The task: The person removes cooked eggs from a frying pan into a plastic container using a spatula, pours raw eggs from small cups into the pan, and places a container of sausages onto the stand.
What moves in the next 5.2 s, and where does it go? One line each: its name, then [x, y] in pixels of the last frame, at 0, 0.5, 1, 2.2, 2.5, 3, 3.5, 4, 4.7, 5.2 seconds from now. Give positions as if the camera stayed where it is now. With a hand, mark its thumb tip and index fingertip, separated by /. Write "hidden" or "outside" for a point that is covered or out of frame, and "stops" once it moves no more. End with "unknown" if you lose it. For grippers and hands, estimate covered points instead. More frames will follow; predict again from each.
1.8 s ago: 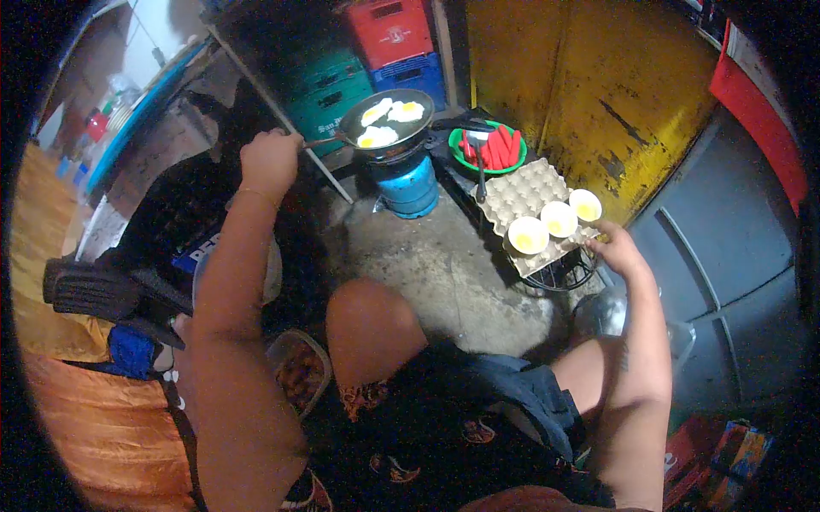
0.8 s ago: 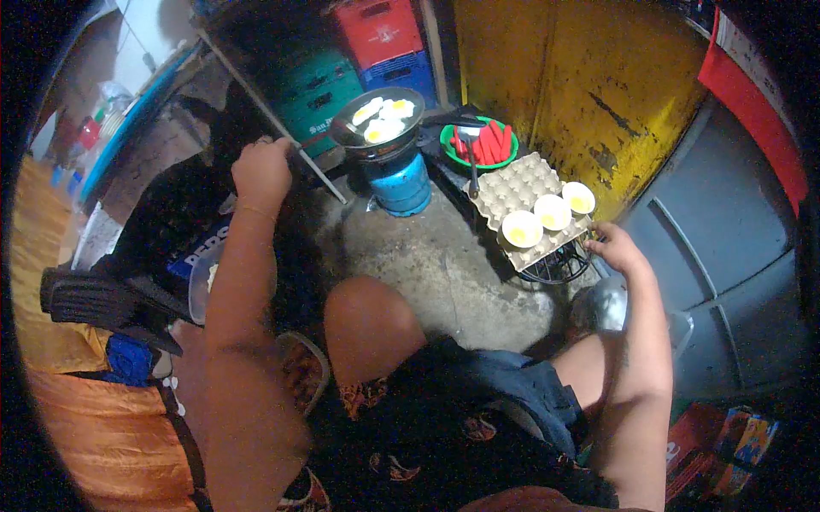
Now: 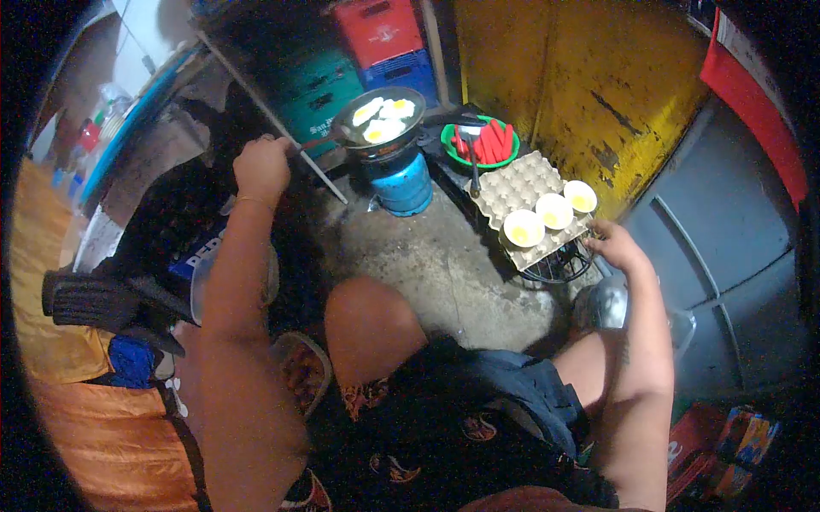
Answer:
metal spatula with purple handle: [316, 141] [323, 137] [337, 140] [337, 147] [335, 145] [346, 148] [338, 144] [342, 147] [377, 104] [338, 143]
left hand: [275, 156]/[285, 150] [303, 165]/[299, 162] [327, 167]/[321, 164] [324, 175]/[321, 177] [325, 168]/[326, 173] [327, 174]/[331, 178] [325, 174]/[320, 175] [331, 168]/[337, 173] [364, 126]/[357, 127] [324, 165]/[327, 173]

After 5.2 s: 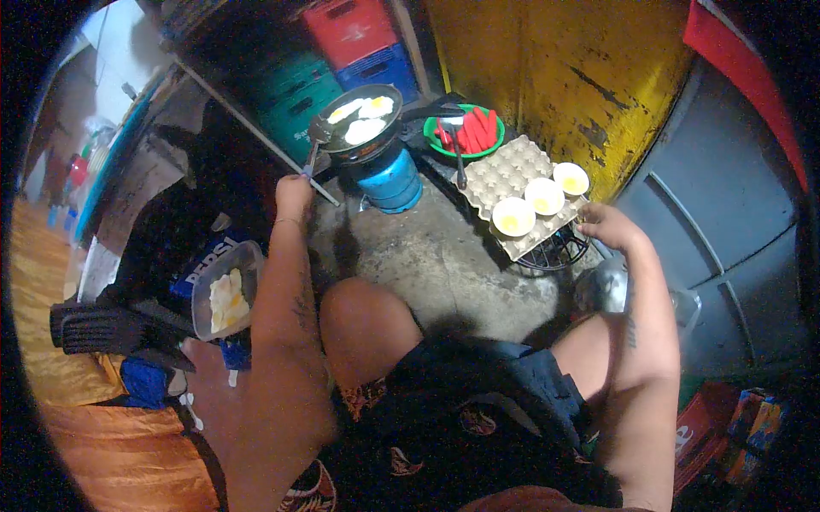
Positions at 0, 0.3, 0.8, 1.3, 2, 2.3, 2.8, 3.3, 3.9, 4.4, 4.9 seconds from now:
metal spatula with purple handle: [315, 150] [326, 136] [316, 151] [324, 127] [309, 141] [324, 149] [344, 111] [335, 138] [294, 161] stops
clear plastic container of fried eggs: [231, 291] [231, 291] [231, 291] [231, 291] [231, 291] [231, 291] [231, 291] [231, 291] [231, 291] [233, 298] [247, 296]
left hand: [304, 173]/[308, 181] [309, 166]/[318, 170] [308, 176]/[305, 180] [317, 140]/[322, 141] [301, 167]/[296, 170] [310, 173]/[315, 177] [337, 127]/[331, 128] [338, 165]/[331, 159] [310, 178]/[313, 172] [306, 174]/[304, 170] [314, 163]/[310, 159]
right hand: [579, 231]/[581, 213] [576, 230]/[579, 212] [579, 234]/[582, 216] [578, 233]/[582, 216] [574, 230]/[577, 214] [573, 230]/[575, 213] [579, 232]/[581, 213] [560, 224]/[564, 219] [280, 264]/[291, 267] [251, 277]/[260, 285] [276, 278]/[282, 272]

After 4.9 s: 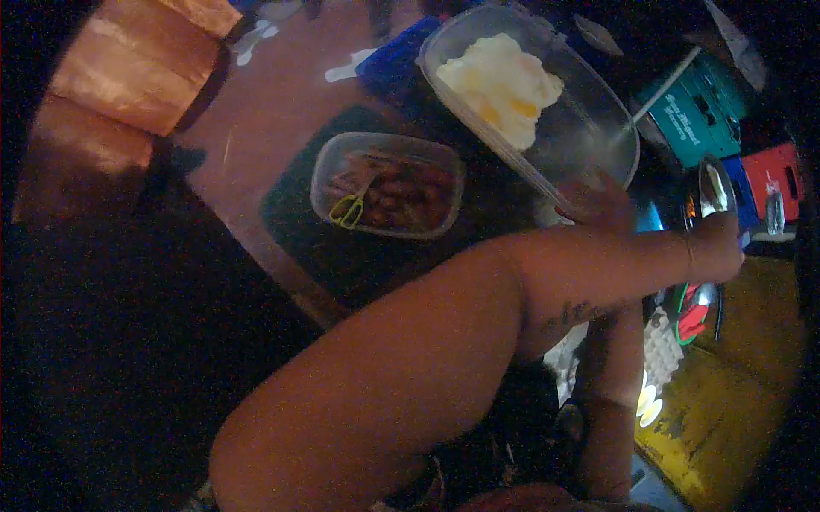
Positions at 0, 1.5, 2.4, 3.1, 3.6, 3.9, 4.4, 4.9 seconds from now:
metal spatula with purple handle: [725, 215] [714, 202] [707, 176] [729, 194] [718, 171] [710, 198] [712, 236] [726, 264]
clear plastic container of fried eggs: [530, 113] [662, 451] [668, 433] [670, 430] [670, 434] [670, 437] [668, 440] [668, 449]
fried egg: [717, 243] [717, 243] [717, 243] [717, 243] [713, 237] [718, 245] [720, 251] [726, 265]
left hand: [729, 267]/[729, 248] [691, 212]/[685, 200] [682, 142]/[691, 134] [718, 150]/[723, 144] [718, 120]/[719, 119] [695, 161]/[701, 155] [697, 216]/[704, 204] [711, 240]/[719, 232]
right hand: [589, 181]/[588, 175] [618, 494]/[619, 478] [619, 487]/[630, 466] [624, 481]/[632, 462] [626, 483]/[635, 466] [625, 486]/[634, 469] [624, 487]/[631, 471] [626, 492]/[628, 476]

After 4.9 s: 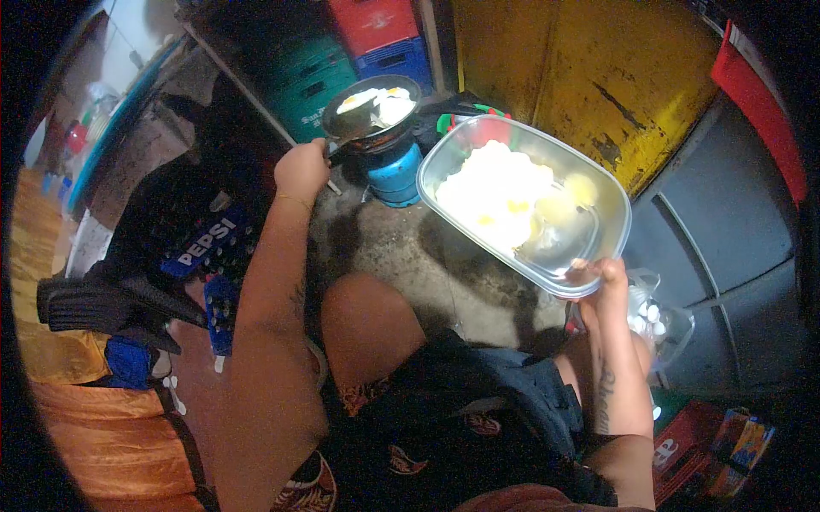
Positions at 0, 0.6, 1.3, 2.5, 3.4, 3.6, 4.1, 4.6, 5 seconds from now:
metal spatula with purple handle: [354, 136] [355, 145] [355, 149] [405, 221] [324, 152] [319, 140] [353, 124] [375, 122] [376, 120]
clear plastic container of fried eggs: [525, 205] [528, 209] [518, 206] [515, 218] [511, 219] [512, 220] [510, 215] [515, 211] [518, 211]
fried egg: [395, 111] [392, 108] [379, 108] [483, 218] hidden hidden hidden hidden hidden
left hand: [323, 162]/[320, 152] [335, 173]/[326, 164] [340, 185]/[334, 180] [332, 243]/[347, 219] [300, 191]/[295, 177] [296, 164]/[290, 159] [330, 135]/[325, 134] [362, 142]/[357, 138] [362, 148]/[356, 142]
right hand: [599, 260]/[587, 252] [597, 267]/[586, 247] [587, 263]/[576, 242] [578, 268]/[581, 243] [579, 273]/[577, 251] [581, 272]/[574, 249] [581, 268]/[574, 242] [587, 260]/[580, 241] [588, 262]/[583, 240]

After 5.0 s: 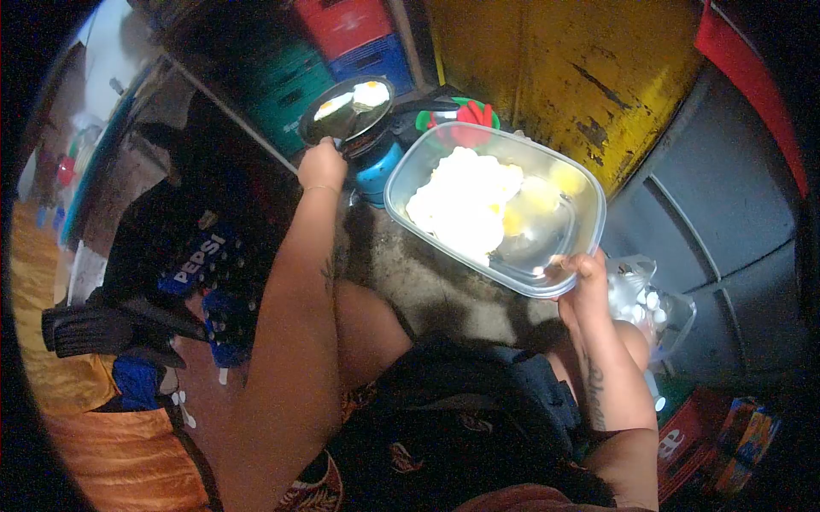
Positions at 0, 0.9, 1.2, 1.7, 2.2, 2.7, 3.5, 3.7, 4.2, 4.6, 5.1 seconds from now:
metal spatula with purple handle: [348, 125] [321, 149] [330, 163] [334, 171] [366, 206] [376, 208] [366, 204] [336, 191] [325, 180] [304, 136] [310, 123]
clear plastic container of fried eggs: [495, 209] [490, 205] [490, 207] [484, 205] [481, 210] [488, 216] [485, 220] [479, 220] [469, 211] [466, 206] [468, 203]
fried egg: [370, 93] [350, 101] [355, 114] [363, 116] [440, 167] [441, 169] [444, 177] [444, 178] hidden hidden hidden
left hand: [336, 155]/[330, 149] [311, 186]/[302, 174] [318, 205]/[309, 192] [319, 218]/[309, 203] [317, 253]/[317, 232] [321, 257]/[325, 236] [301, 253]/[324, 232] [269, 254]/[283, 227] [297, 229]/[297, 215] [285, 149]/[273, 150] [302, 144]/[298, 142]
right hand: [572, 258]/[567, 234] [562, 254]/[552, 230] [556, 249]/[548, 226] [544, 246]/[537, 225] [548, 256]/[550, 225] [551, 262]/[548, 230] [550, 260]/[542, 235] [543, 261]/[536, 239] [542, 262]/[540, 231] [542, 257]/[542, 231] [546, 256]/[545, 226]

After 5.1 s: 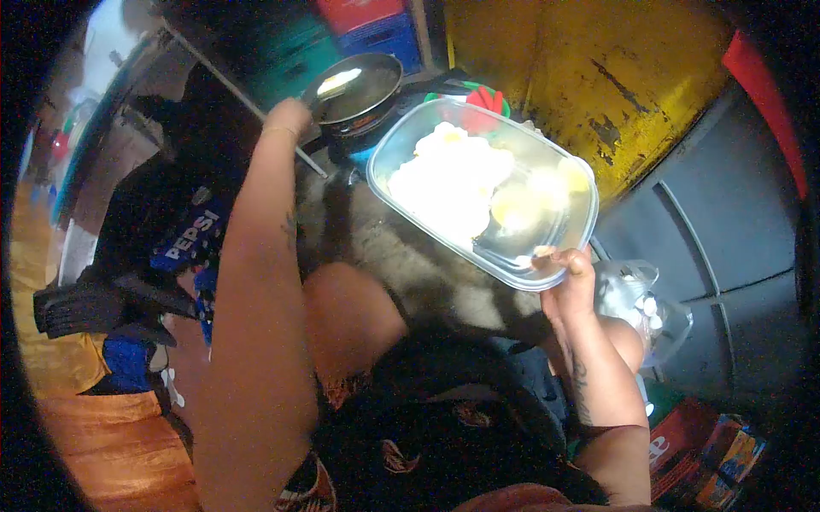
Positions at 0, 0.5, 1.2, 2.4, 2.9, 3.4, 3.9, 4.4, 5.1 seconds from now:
metal spatula with purple handle: [315, 97] [321, 105] [316, 125] [328, 156] [351, 208] [325, 197] [310, 224] [258, 278] [236, 312]
clear plastic container of fried eggs: [483, 193] [482, 191] [483, 194] [470, 194] [472, 207] [468, 209] [435, 189] [304, 221] [240, 268]
fried egg: [338, 82] [330, 73] [336, 90] [480, 224] [491, 347] [440, 180] hidden hidden hidden
left hand: [306, 119]/[301, 117] [311, 129]/[304, 127] [304, 164]/[294, 158] [279, 215]/[277, 193] [278, 233]/[284, 209] [254, 176]/[258, 160] [279, 291]/[275, 268] [255, 353]/[245, 336] [250, 369]/[238, 359]
right hand: [560, 256]/[559, 224] [556, 258]/[556, 226] [552, 253]/[547, 223] [537, 243]/[533, 217] [540, 252]/[535, 226] [534, 249]/[538, 226] [524, 230]/[512, 220] [385, 208]/[377, 198] [281, 247]/[283, 251]

